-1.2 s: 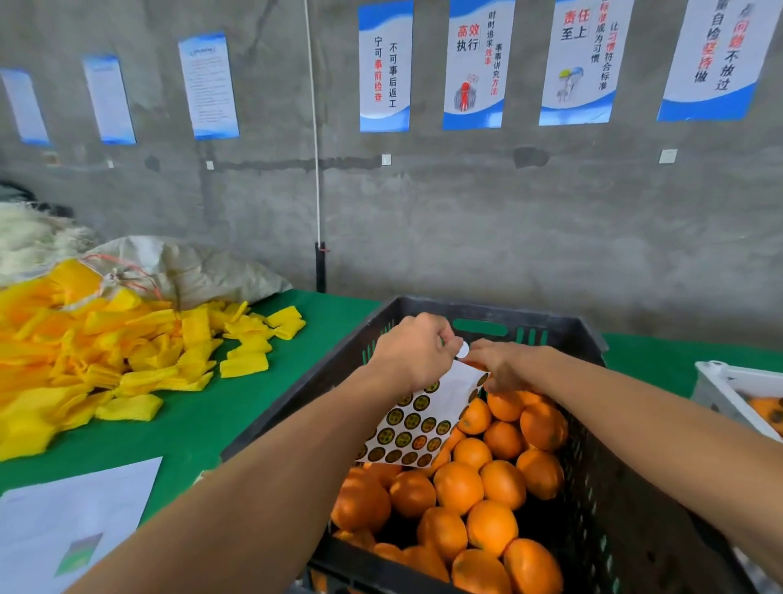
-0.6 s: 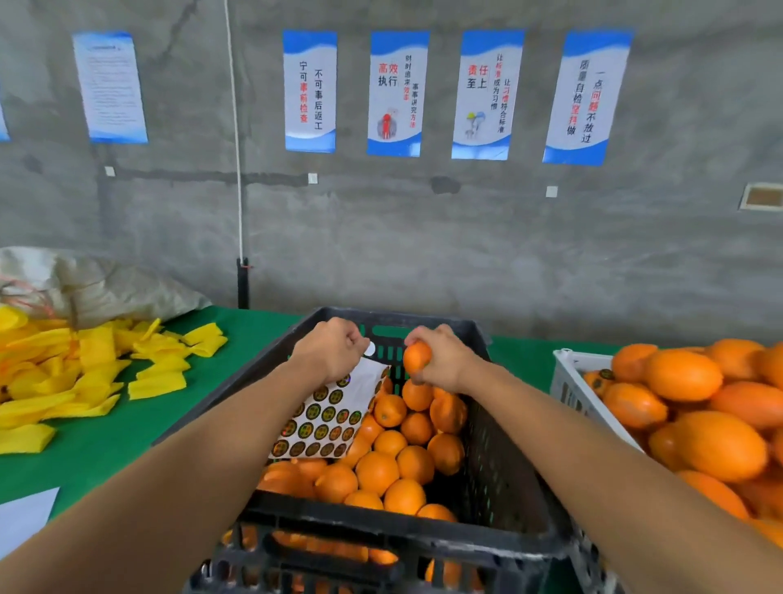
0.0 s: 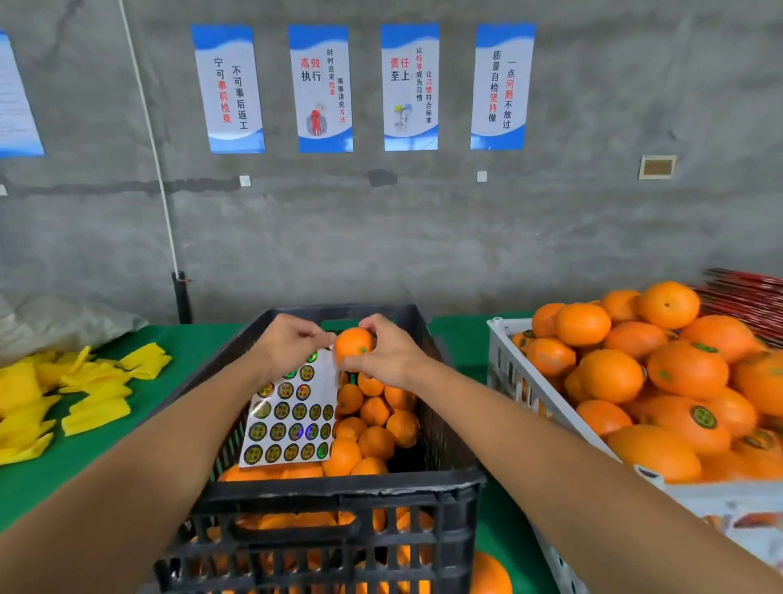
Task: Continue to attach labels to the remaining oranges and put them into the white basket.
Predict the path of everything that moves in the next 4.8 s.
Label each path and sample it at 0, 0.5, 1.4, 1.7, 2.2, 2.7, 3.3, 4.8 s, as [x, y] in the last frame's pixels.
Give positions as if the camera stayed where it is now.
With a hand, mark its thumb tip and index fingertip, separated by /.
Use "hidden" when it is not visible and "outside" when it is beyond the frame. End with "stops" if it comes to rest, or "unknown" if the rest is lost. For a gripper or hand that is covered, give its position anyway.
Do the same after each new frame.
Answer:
white sheet of round stickers: [291, 410] [299, 409] [303, 413] [312, 407] hidden hidden [589, 398] outside
orange: [355, 345] [364, 341] [363, 328] [381, 314] [593, 304] outside outside hidden
left hand: [336, 335]/[337, 345] [342, 311]/[354, 340] [345, 322]/[356, 301] [366, 314]/[381, 303] [596, 318]/[591, 265] [770, 368]/outside [775, 433]/[770, 361] [576, 497]/[600, 545]
right hand: [339, 361]/[360, 324] [344, 355]/[374, 321] [346, 339]/[357, 295] [373, 334]/[377, 291] [594, 330]/[593, 276] outside outside outside

